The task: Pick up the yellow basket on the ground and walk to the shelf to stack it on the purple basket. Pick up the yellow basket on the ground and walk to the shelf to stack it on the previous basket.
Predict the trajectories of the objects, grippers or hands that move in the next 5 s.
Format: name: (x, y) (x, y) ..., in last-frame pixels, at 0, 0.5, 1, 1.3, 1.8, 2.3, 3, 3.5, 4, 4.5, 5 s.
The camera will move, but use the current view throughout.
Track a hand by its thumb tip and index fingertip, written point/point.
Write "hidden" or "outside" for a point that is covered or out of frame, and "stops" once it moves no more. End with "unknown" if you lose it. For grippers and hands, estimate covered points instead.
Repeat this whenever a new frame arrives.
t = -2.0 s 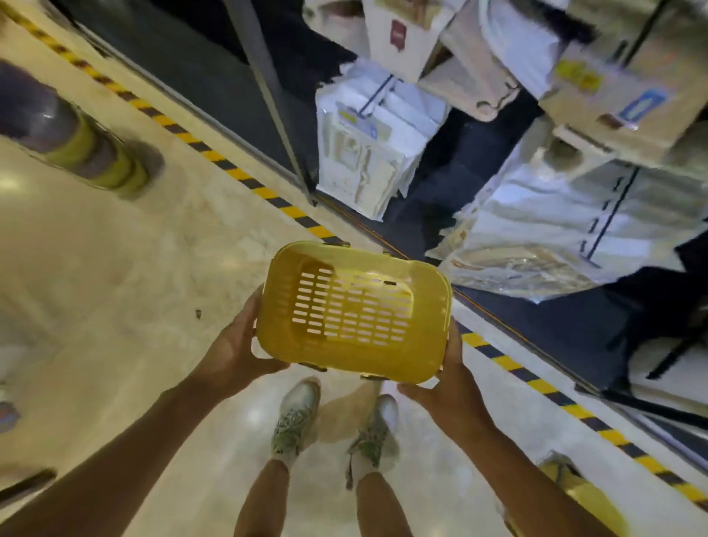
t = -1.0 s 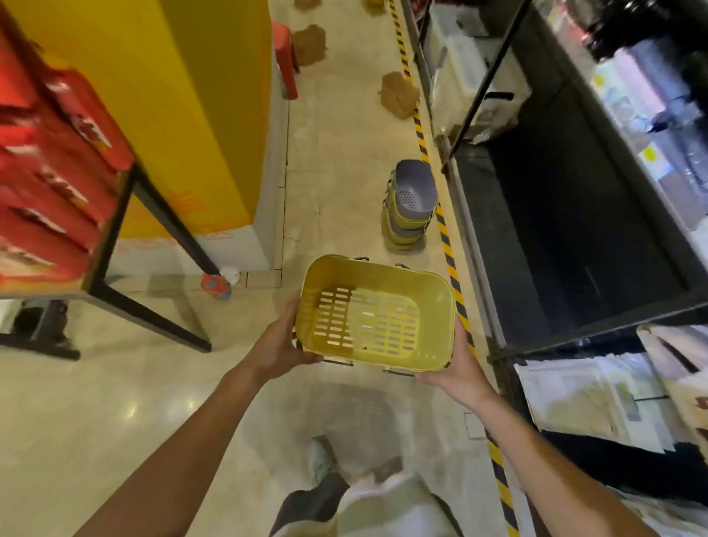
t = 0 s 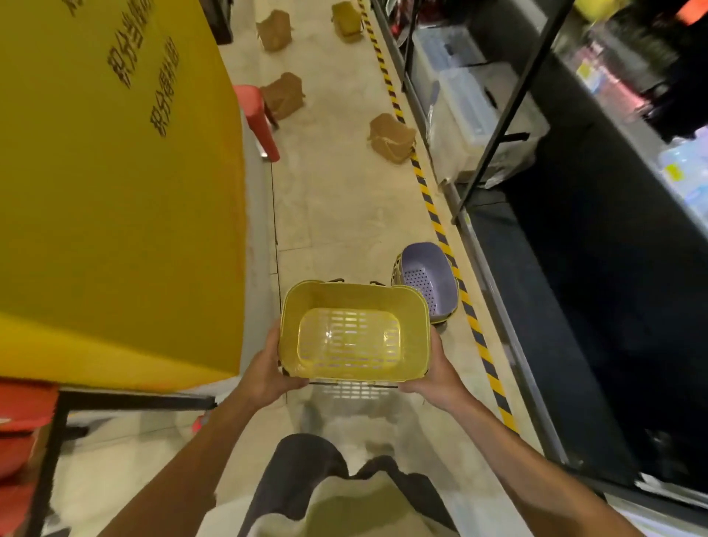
yellow plastic basket: (354, 332) (381, 273) (429, 266) (437, 273) (430, 280) (431, 284) (426, 282) (424, 284) (424, 284) hidden hidden
left hand: (312, 386)/(291, 320) (330, 261)/(336, 216) (387, 234)/(413, 202) (412, 229)/(439, 203) (411, 238)/(434, 224) (411, 248)/(436, 234) (414, 235)/(433, 229) (467, 201)/(496, 196) (489, 308)/(525, 316) outside outside
right hand: (394, 392)/(419, 323) (391, 300)/(422, 265) (427, 278)/(471, 267) (435, 278)/(474, 273) (429, 274)/(456, 275) (432, 272)/(459, 280) (431, 283)/(450, 293) (480, 266)/(506, 275) (480, 385)/(505, 409) outside outside

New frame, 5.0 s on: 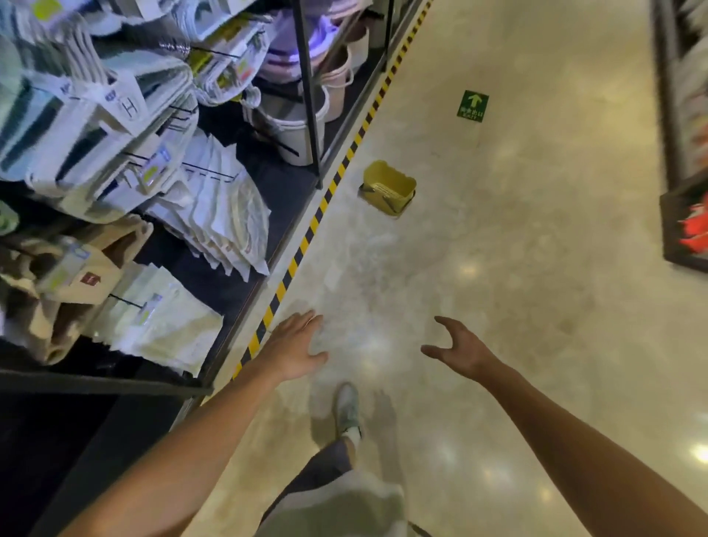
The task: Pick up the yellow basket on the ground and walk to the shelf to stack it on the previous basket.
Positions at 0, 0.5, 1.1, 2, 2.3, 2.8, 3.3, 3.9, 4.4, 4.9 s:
yellow plastic basket: (387, 188) (387, 188) (387, 188) (387, 188) (387, 189) (388, 166) (399, 72) (381, 42) (339, 157) (348, 282)
left hand: (327, 351)/(320, 311) (382, 193)/(374, 171) (388, 103)/(380, 91) (365, 166)/(364, 155) (364, 184)/(368, 165) (371, 157)/(372, 137) (377, 62)/(370, 42) (382, 55)/(357, 26) (380, 164)/(344, 178) (410, 290)/(384, 324)
right hand: (423, 348)/(437, 319) (457, 204)/(471, 192) (451, 114)/(462, 112) (403, 176)/(419, 174) (391, 192)/(409, 182) (395, 171)/(416, 162) (418, 75)/(437, 55) outside unknown

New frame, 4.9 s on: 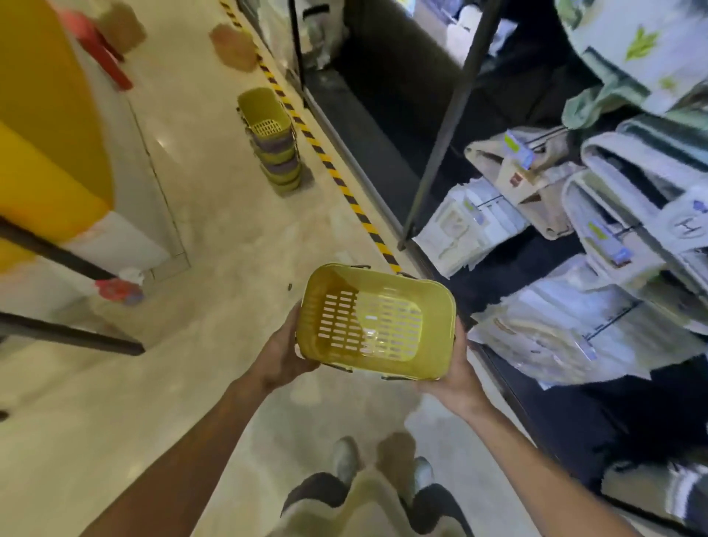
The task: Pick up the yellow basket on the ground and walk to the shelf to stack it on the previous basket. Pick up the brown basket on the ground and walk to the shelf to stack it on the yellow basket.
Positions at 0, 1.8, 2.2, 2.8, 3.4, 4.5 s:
yellow plastic basket: (376, 322) (220, 68) (240, 62) (250, 68) (261, 94) (256, 102)
left hand: (323, 363)/(311, 300) (185, 70)/(173, 42) (204, 63)/(205, 31) (225, 43)/(242, 41) (233, 82)/(250, 69) (180, 18)/(186, 8)
right hand: (404, 379)/(448, 312) (230, 78)/(252, 49) (241, 68)/(269, 47) (239, 79)/(264, 69) (246, 100)/(275, 96) (224, 34)/(239, 32)

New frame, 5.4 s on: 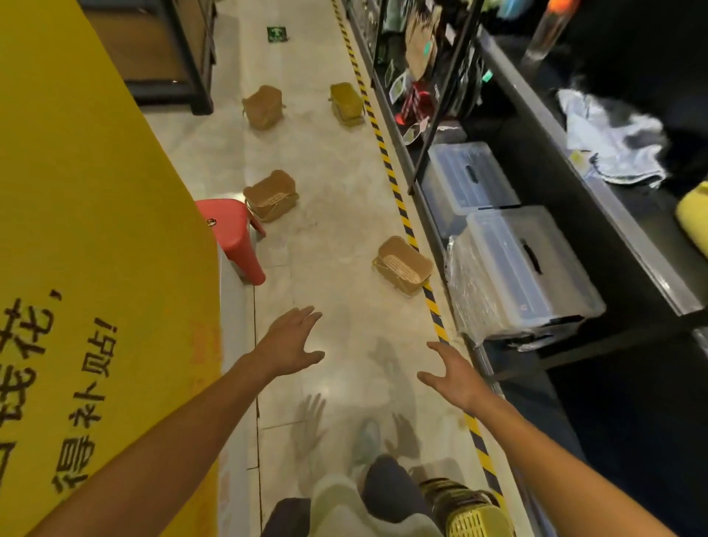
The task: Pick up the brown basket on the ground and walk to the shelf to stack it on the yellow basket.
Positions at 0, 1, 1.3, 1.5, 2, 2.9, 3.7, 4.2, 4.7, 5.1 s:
brown plastic basket: (403, 265) (403, 265) (403, 265) (403, 265) (403, 265) (418, 221) (432, 199) (470, 281) outside outside
left hand: (325, 351)/(318, 309) (375, 207)/(376, 193) (379, 210)/(383, 197) (379, 223)/(382, 211) (378, 258)/(384, 240) (390, 209)/(400, 188) (399, 163)/(424, 139) (436, 229)/(478, 209) (485, 447)/(563, 453) outside
right hand: (418, 374)/(429, 344) (431, 239)/(448, 241) (429, 239)/(446, 241) (423, 249)/(440, 247) (407, 283)/(429, 276) (422, 234)/(445, 226) (422, 207)/(461, 206) (442, 290)/(502, 301) outside outside

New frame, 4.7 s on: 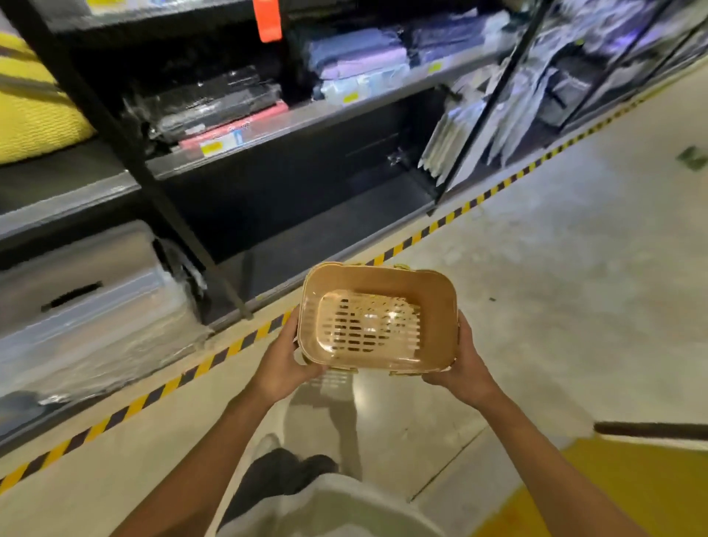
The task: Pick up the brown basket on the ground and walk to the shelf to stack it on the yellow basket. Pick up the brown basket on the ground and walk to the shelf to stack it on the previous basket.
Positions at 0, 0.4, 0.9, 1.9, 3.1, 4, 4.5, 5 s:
brown plastic basket: (378, 318) (398, 284) (394, 261) (388, 287) (375, 313) (375, 313) hidden hidden
left hand: (334, 367)/(315, 303) (372, 302)/(352, 259) (391, 263)/(364, 222) (392, 301)/(364, 278) (387, 327)/(357, 314) outside outside outside
right hand: (419, 377)/(440, 309) (450, 308)/(444, 266) (447, 271)/(441, 232) (430, 278)/(417, 244) (430, 296)/(416, 273) (251, 457)/(207, 446) outside outside

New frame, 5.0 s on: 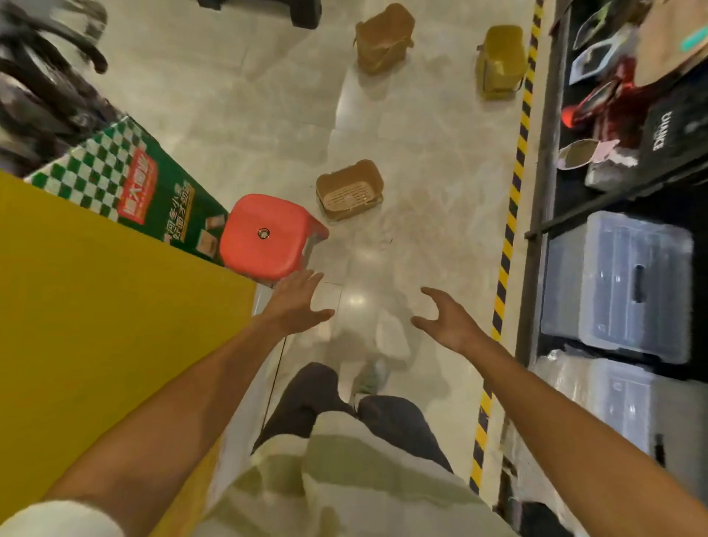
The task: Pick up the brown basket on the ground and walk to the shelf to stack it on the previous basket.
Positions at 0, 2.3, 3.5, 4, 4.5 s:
brown plastic basket: (350, 189) (348, 157) (472, 183) (584, 528) outside
left hand: (332, 311)/(319, 279) (338, 175)/(318, 158) (405, 180)/(441, 115) (512, 446)/(607, 439) outside
right hand: (412, 319)/(423, 290) (374, 166)/(376, 133) (470, 241)/(539, 214) outside outside

